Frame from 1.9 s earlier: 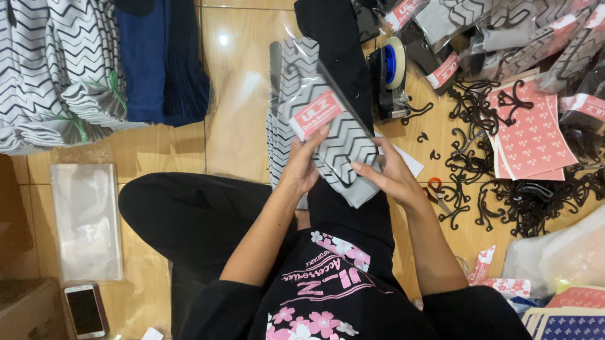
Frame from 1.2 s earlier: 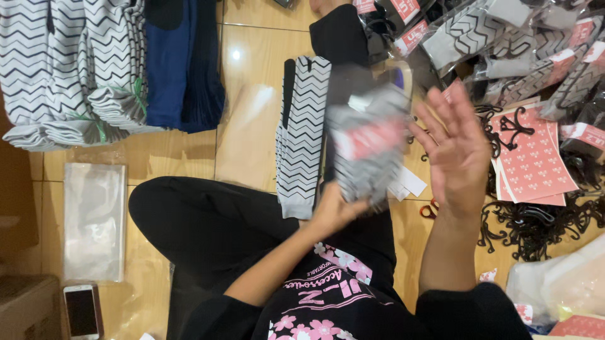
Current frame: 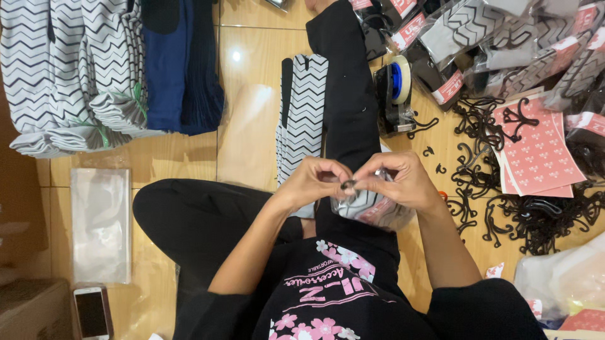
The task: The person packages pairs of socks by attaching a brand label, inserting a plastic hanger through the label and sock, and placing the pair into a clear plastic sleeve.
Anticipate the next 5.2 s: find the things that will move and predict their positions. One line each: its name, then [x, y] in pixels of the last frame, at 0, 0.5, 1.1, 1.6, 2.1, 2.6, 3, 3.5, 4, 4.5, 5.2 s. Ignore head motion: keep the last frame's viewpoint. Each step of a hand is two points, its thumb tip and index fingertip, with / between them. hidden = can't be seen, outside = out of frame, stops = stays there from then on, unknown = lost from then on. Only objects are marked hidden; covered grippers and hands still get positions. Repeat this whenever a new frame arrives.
zigzag socks with pink label in clear sleeve: [376, 203] [362, 121] [378, 162] [363, 127] [363, 126] [372, 132] [372, 140] hidden hidden hidden hidden
grey zigzag sock pair: [304, 123] [304, 123] [304, 123] [304, 123] [304, 123] [304, 123] [304, 123] [304, 123] [287, 107] [290, 128] [340, 150]
left hand: [354, 194]/[350, 183] [272, 138]/[276, 135] [368, 129]/[368, 114] [345, 179]/[342, 172] [340, 150]/[330, 164] [353, 161]/[341, 169] [351, 157]/[341, 166] [320, 178]/[322, 151] [322, 198]/[315, 175] [297, 154]/[313, 157] [330, 154]/[338, 133]
right hand: [353, 187]/[356, 174] [418, 136]/[429, 118] [425, 133]/[421, 120] [376, 184]/[381, 178] [399, 118]/[407, 117] [384, 151]/[385, 152] [376, 170]/[385, 144] [496, 22]/[526, 21] [314, 73]/[311, 66] [304, 80]/[304, 66] [333, 161]/[352, 114]

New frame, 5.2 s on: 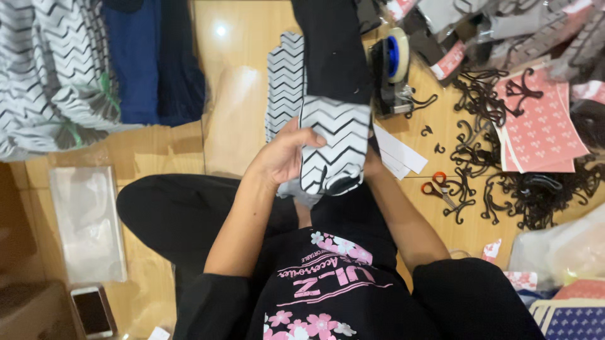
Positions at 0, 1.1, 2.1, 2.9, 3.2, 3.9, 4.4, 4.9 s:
grey zigzag sock pair: [334, 146] [356, 162] [370, 169] [367, 185] [362, 184] [364, 182] [368, 184] [370, 184]
black plastic hanger: [422, 103] hidden [380, 116] [342, 127] [344, 123] [356, 122] [361, 118] [358, 115]
pink and white paper brand label: [400, 151] [400, 151] [400, 151] [395, 144] [396, 152] [396, 154] [366, 160] [371, 155]
left hand: [324, 141]/[332, 117] [342, 143]/[342, 137] [363, 133]/[356, 151] [353, 167]/[344, 140] [346, 149]/[341, 137] [329, 153]/[328, 138] [358, 149]/[355, 148] [360, 149]/[352, 149]
right hand: [327, 151]/[347, 97] [416, 112]/[419, 79] [397, 121]/[383, 119] [396, 153]/[407, 140] [412, 152]/[412, 149] [396, 148]/[390, 141] [386, 153]/[384, 149] [395, 119]/[398, 110]

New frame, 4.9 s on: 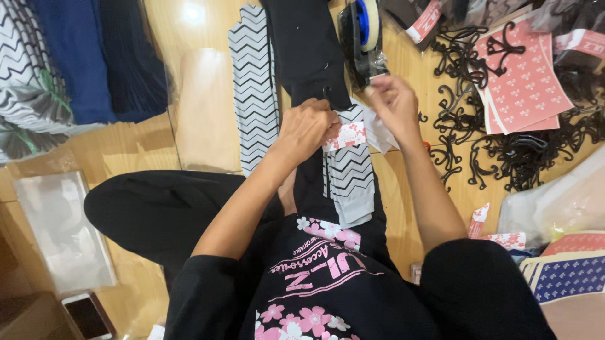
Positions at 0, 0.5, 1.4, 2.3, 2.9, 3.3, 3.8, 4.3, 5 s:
grey zigzag sock pair: [350, 165] [351, 165] [351, 163] [340, 162] [355, 137] [332, 112] [336, 144] [336, 172] [296, 142]
black plastic hanger: [329, 94] [330, 95] [333, 100] [304, 99] [339, 52] [323, 62] [306, 73] [279, 129] [235, 79]
pink and white paper brand label: [347, 136] [346, 135] [335, 141] [328, 158] [344, 124] [325, 83] [329, 140] [324, 172] [271, 125]
clear plastic sleeve: [206, 108] [206, 108] [204, 118] [176, 85] [257, 114] [235, 153] [207, 101] [238, 93] [215, 82]
left hand: [335, 130]/[327, 132] [336, 128]/[328, 130] [215, 143]/[173, 127] [234, 120]/[207, 84] [263, 160]/[251, 93] [216, 151]/[275, 141] [250, 120]/[214, 87] [274, 136]/[239, 81] [271, 102]/[260, 94]
right hand: [369, 94]/[371, 84] [372, 97]/[375, 103] [317, 160]/[350, 126] [351, 155]/[358, 105] [368, 121]/[384, 70] [339, 95]/[348, 56] [337, 138]/[357, 87] [335, 160]/[338, 99] [306, 161]/[321, 169]

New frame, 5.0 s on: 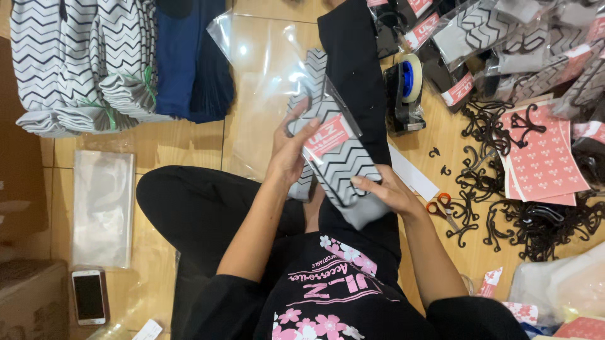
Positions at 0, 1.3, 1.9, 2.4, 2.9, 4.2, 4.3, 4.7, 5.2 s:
grey zigzag sock pair: [338, 159] [401, 199] [381, 198] [369, 120] [397, 167] [381, 132] [383, 135] [382, 139] [390, 129]
black plastic hanger: [302, 96] hidden [359, 160] [285, 138] hidden hidden hidden hidden hidden
pink and white paper brand label: [325, 138] [400, 196] [375, 197] [327, 130] [388, 199] [393, 102] [395, 104] [394, 109] [405, 99]
clear plastic sleeve: [288, 94] [397, 192] [381, 196] [363, 118] [398, 160] [381, 132] [383, 135] [382, 142] [389, 131]
left hand: [327, 121]/[315, 114] [373, 174]/[353, 123] [351, 164]/[350, 153] [272, 138]/[271, 138] [385, 132]/[385, 116] [353, 162]/[343, 168] [355, 163]/[345, 168] [356, 164]/[346, 168] [359, 146]/[348, 153]
right hand: [347, 175]/[359, 185] [394, 161]/[404, 151] [363, 166]/[371, 145] [397, 149]/[412, 137] [450, 137]/[443, 110] [408, 145]/[409, 147] [394, 157]/[395, 156] [391, 163]/[400, 156] [398, 163]/[415, 137]

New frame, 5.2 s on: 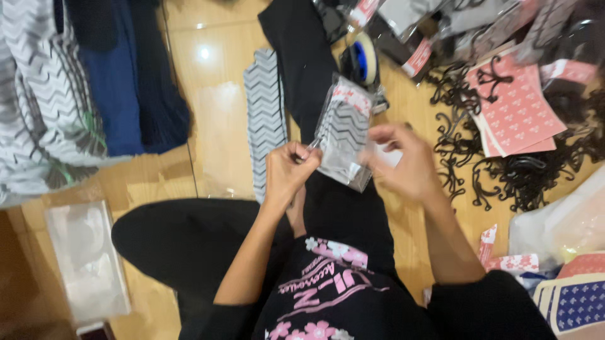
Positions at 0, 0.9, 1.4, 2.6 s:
grey zigzag socks, small stack: [267, 118] [262, 145] [326, 140] [334, 160]
left hand: [318, 153]/[309, 163] [272, 179]/[263, 164] [335, 218]/[331, 243] [319, 165]/[321, 154]
right hand: [358, 164]/[368, 134] [259, 108]/[287, 95] [333, 58]/[335, 32] [447, 120]/[449, 113]

